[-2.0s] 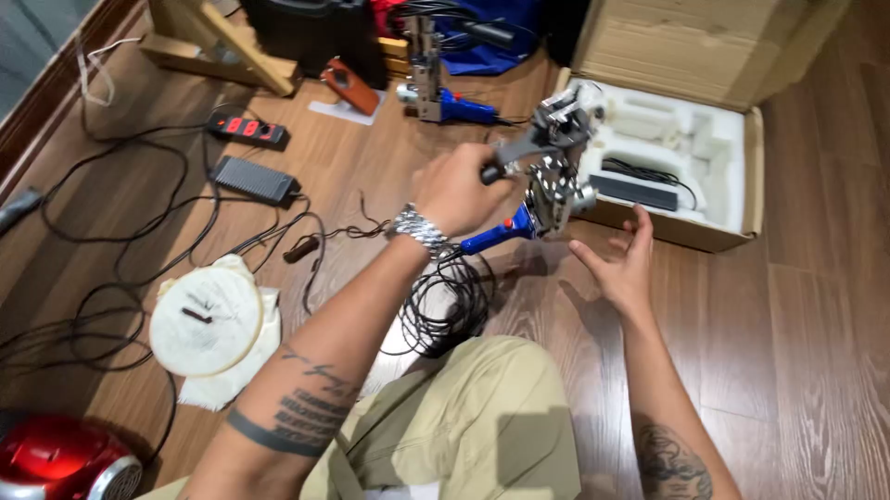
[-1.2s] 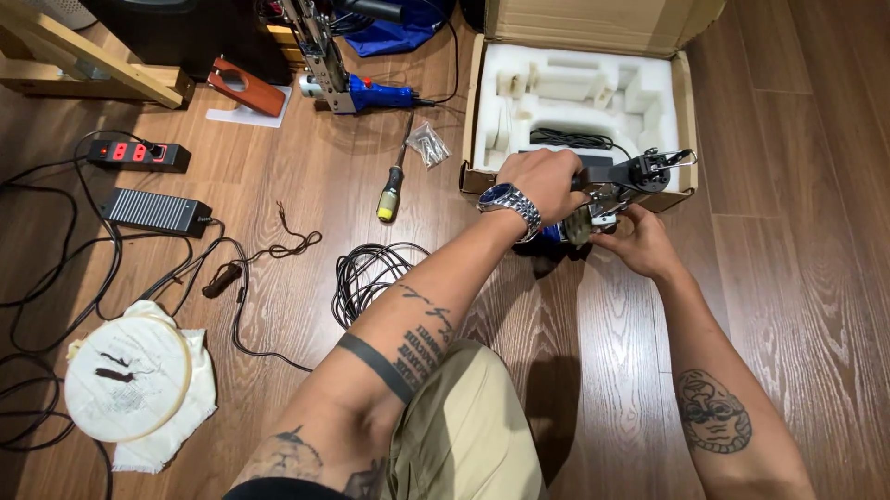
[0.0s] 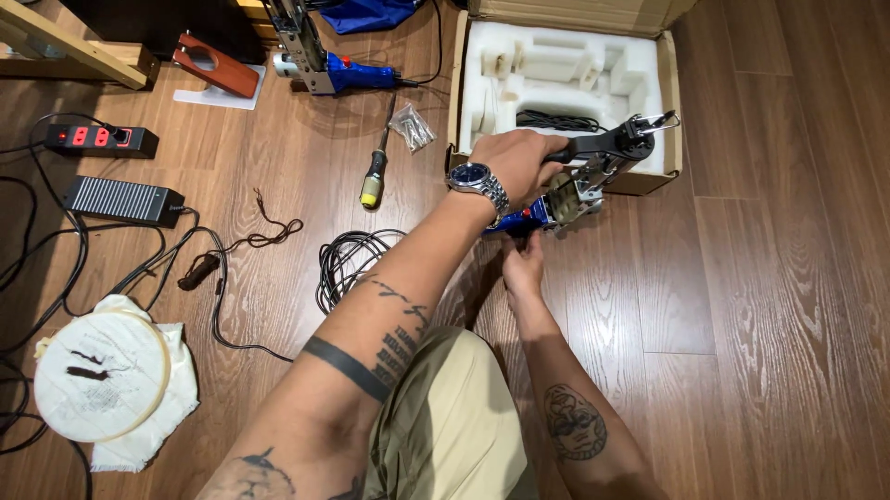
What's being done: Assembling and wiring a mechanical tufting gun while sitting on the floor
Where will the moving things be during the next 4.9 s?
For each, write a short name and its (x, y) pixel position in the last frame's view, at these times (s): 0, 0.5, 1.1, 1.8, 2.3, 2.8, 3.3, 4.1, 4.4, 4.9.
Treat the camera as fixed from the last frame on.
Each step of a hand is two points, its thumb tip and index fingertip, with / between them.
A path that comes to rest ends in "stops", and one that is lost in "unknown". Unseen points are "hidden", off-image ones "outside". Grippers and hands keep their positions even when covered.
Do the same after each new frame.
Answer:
loosely coiled black cable: (356, 269) (356, 269) (316, 303) (315, 311) (315, 311) (315, 311) (338, 283) (270, 304) (262, 305) (178, 338)
thin black adapter cord with barrel plug: (217, 308) (217, 308) (232, 281) (193, 204) (185, 211) (225, 162) (257, 272) (234, 323) (222, 322) (249, 349)
embroidery hoop with white cloth: (102, 375) (102, 375) (102, 375) (53, 416) (26, 422) stops
left hand: (555, 164)/(564, 149) (295, 249)/(279, 234) (250, 287)/(248, 277) (114, 426)/(88, 401) (133, 373)/(121, 371) (253, 283)/(215, 246) (276, 290)/(276, 302) (355, 305)/(359, 298) (323, 313)/(334, 309) (222, 262)/(226, 258)
right hand: (498, 238)/(536, 231) (392, 265)/(391, 254) (222, 290)/(234, 234) (239, 198)/(232, 196) (240, 194)/(231, 194) (299, 162)/(296, 166) (407, 288)/(405, 282) (356, 293)/(352, 284) (345, 305)/(335, 300) (322, 221)/(315, 216)

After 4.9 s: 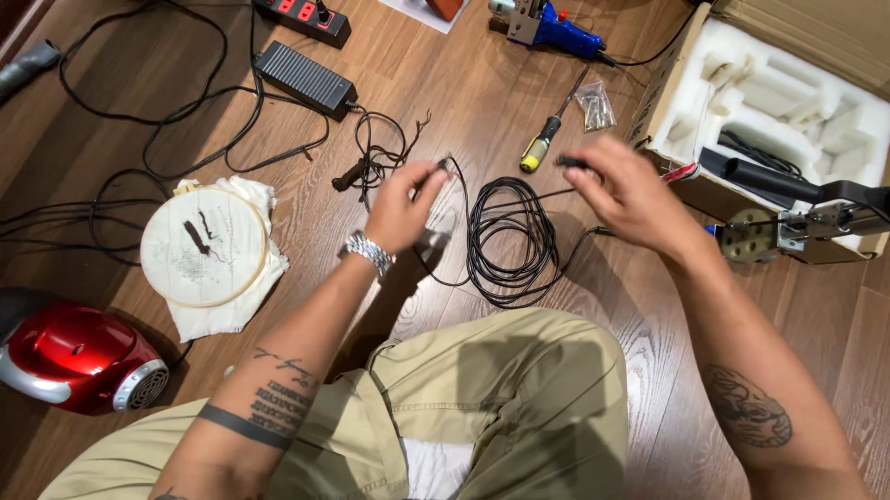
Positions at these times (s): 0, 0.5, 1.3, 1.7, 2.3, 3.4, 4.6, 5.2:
blue-handled tufting gun with brass disc: (758, 232) (758, 232) (758, 232) (758, 232) (768, 238) (798, 285) stops
loosely coiled black cable: (513, 242) (507, 242) (574, 262) (625, 295) (660, 320) stops
thin black adapter cord with barrel plug: (431, 264) (399, 249) (435, 232) (450, 248) (450, 223) (471, 229) (427, 221) (410, 229)
brown yarn bundle: (350, 175) (350, 175) (350, 175) (350, 175) (350, 175) (350, 175) (358, 163) (370, 192)
left hand: (445, 176)/(445, 173) (303, 60)/(317, 56) (420, 170)/(438, 143) (504, 195)/(519, 166) (521, 209)/(541, 191) (404, 178)/(401, 167) (365, 169)/(351, 153) (360, 174)/(368, 165)
right hand: (569, 173)/(558, 166) (524, 247)/(520, 231) (611, 303)/(600, 294) (684, 342)/(670, 310) (656, 257)/(640, 240) (653, 275)/(650, 248) (388, 194)/(414, 204) (374, 200)/(381, 207)

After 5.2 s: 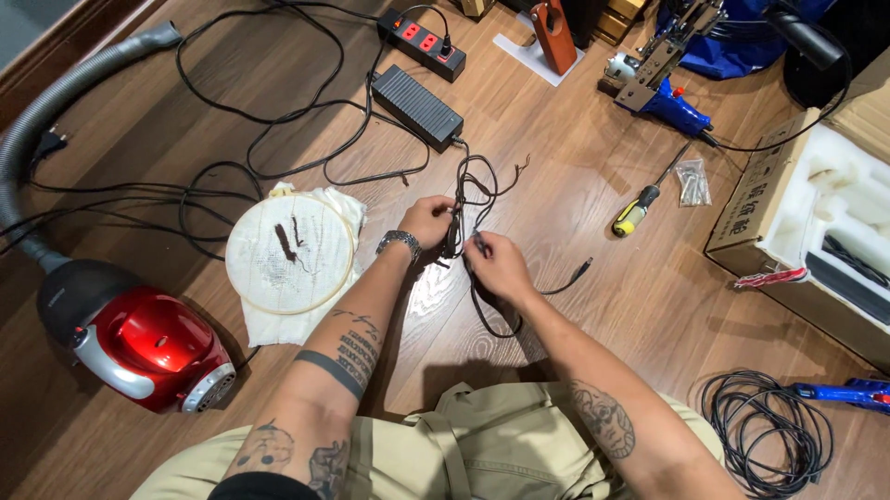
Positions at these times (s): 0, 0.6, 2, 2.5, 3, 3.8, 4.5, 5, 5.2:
thin black adapter cord with barrel plug: (484, 278) (494, 256) (515, 255) (524, 228) (524, 228) (524, 228) (512, 243) (473, 190) (379, 157)
brown yarn bundle: (451, 233) (459, 199) (292, 257) (283, 242) (291, 236) (304, 228) (296, 238) stops
short brown yarn scrap: hidden hidden (433, 280) (427, 251) (394, 174) hidden hidden hidden hidden
left hand: (449, 217)/(456, 208) (444, 230)/(439, 226) (286, 250)/(285, 249) (364, 199)/(362, 191) (332, 191)/(332, 186) (288, 236)/(288, 229) (522, 223)/(499, 246) (437, 145)/(441, 151) (359, 118)/(350, 113)
right hand: (464, 246)/(467, 254) (497, 217)/(492, 222) (499, 245)/(523, 223) (425, 255)/(433, 257) (394, 176)/(395, 171) (363, 123)/(374, 112) (533, 275)/(541, 262) (571, 195)/(579, 163) (642, 194)/(659, 162)

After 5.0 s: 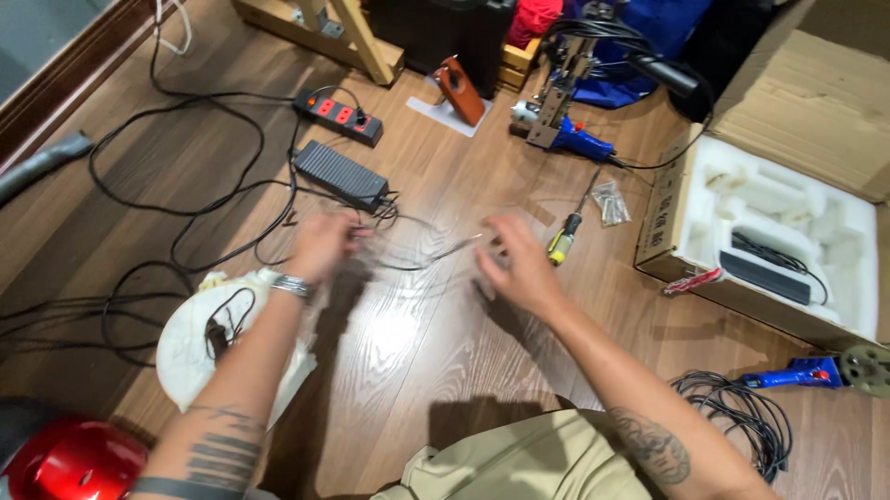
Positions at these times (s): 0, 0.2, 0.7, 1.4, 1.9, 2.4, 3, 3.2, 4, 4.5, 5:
blue-handled tufting gun with steel frame: (553, 104) (553, 104) (553, 104) (553, 104) (571, 67) (527, 114) (497, 281) (499, 288) (523, 297) (523, 297) (495, 290)
coiled black cable: (598, 37) (598, 37) (598, 37) (598, 37) (607, 22) (528, 64) (482, 271) (481, 283) (514, 262) (526, 399) (482, 403)
thin black adapter cord with barrel plug: (403, 250) (308, 231) (350, 223) stops
black power adapter brick: (341, 175) (341, 175) (343, 163) (357, 167) stops
yellow and black screwdriver: (569, 229) (569, 229) (579, 219) (628, 256) (636, 257) (635, 251) (630, 263) (623, 263) (659, 291) stops
left hand: (351, 221)/(357, 224) (274, 202)/(265, 199) (406, 184)/(403, 150) (676, 103)/(653, 127) outside/(716, 18) (590, 93)/(576, 104) (484, 295)/(466, 289) (480, 310)/(459, 308) (479, 288)/(477, 252) (483, 398)/(479, 368) (460, 359)/(446, 323)
right hand: (481, 254)/(482, 222) (549, 239)/(558, 208) (569, 226)/(586, 209) (627, 284)/(627, 268) (637, 279)/(640, 263) (630, 279)/(631, 267) (616, 278)/(633, 254) (608, 270)/(628, 244) (576, 229)/(566, 214) (578, 377)/(565, 377) (619, 201)/(626, 188)

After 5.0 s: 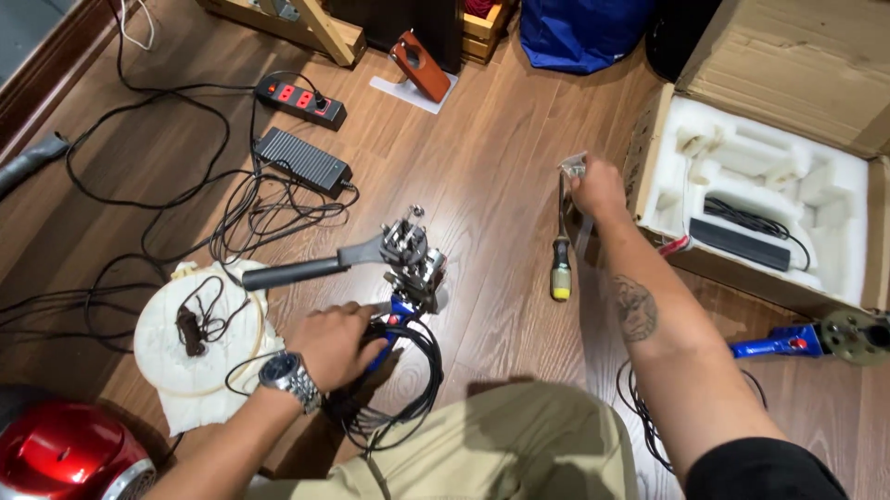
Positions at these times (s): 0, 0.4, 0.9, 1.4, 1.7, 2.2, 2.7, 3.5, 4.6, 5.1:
clear plastic bag of small metal parts: (573, 169) (581, 176) (513, 250) (511, 268) (518, 271) (519, 275) (515, 279) (518, 284) (524, 296) (561, 298)
left hand: (377, 344)/(369, 309) (453, 344)/(457, 337) (512, 257)/(513, 244) (515, 278)/(510, 255) (519, 285)/(512, 258) (508, 280)/(505, 262) (495, 283)/(496, 272) (513, 300)/(502, 275) (522, 308)/(509, 293) (428, 311)/(424, 306)
right hand: (574, 180)/(583, 167) (586, 173)/(589, 179) (528, 247)/(543, 219) (541, 255)/(540, 253) (535, 249)/(555, 261) (540, 262)/(554, 251) (541, 269)/(540, 264) (529, 291)/(526, 277) (531, 294)/(530, 292) (572, 287)/(570, 290)

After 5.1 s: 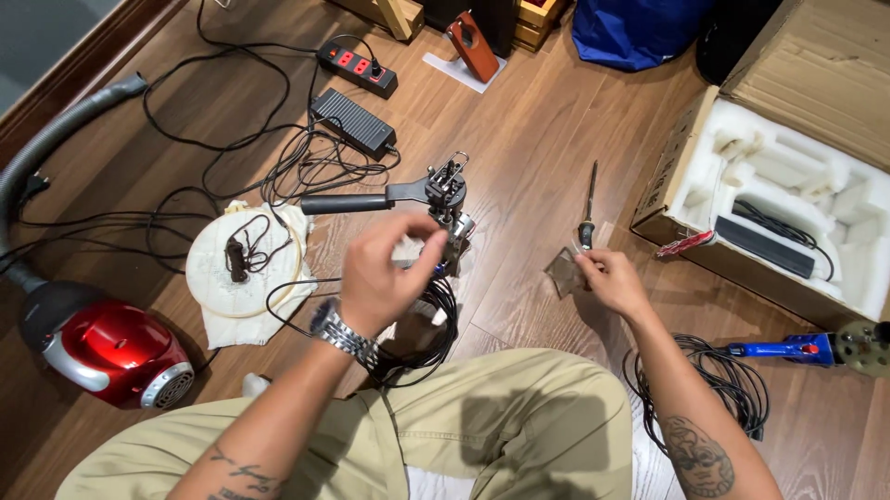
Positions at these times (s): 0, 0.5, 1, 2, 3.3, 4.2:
blue-handled tufting gun with steel frame: (448, 215) (441, 212) (439, 206) (437, 199) (435, 205) (381, 231)
clear plastic bag of small metal parts: (565, 271) (546, 280) stops
small hex key: hidden (558, 216) (460, 175) (448, 170) (452, 190) (412, 233)
left hand: (445, 235)/(442, 231) (461, 208)/(422, 168) (458, 206)/(421, 172) (453, 205)/(420, 172) (452, 217)/(422, 160) (390, 218)/(362, 198)
right hand: (577, 260)/(574, 264) (557, 228)/(558, 206) (472, 181)/(462, 177) (460, 178)/(456, 182) (458, 198)/(457, 191) (414, 236)/(416, 231)

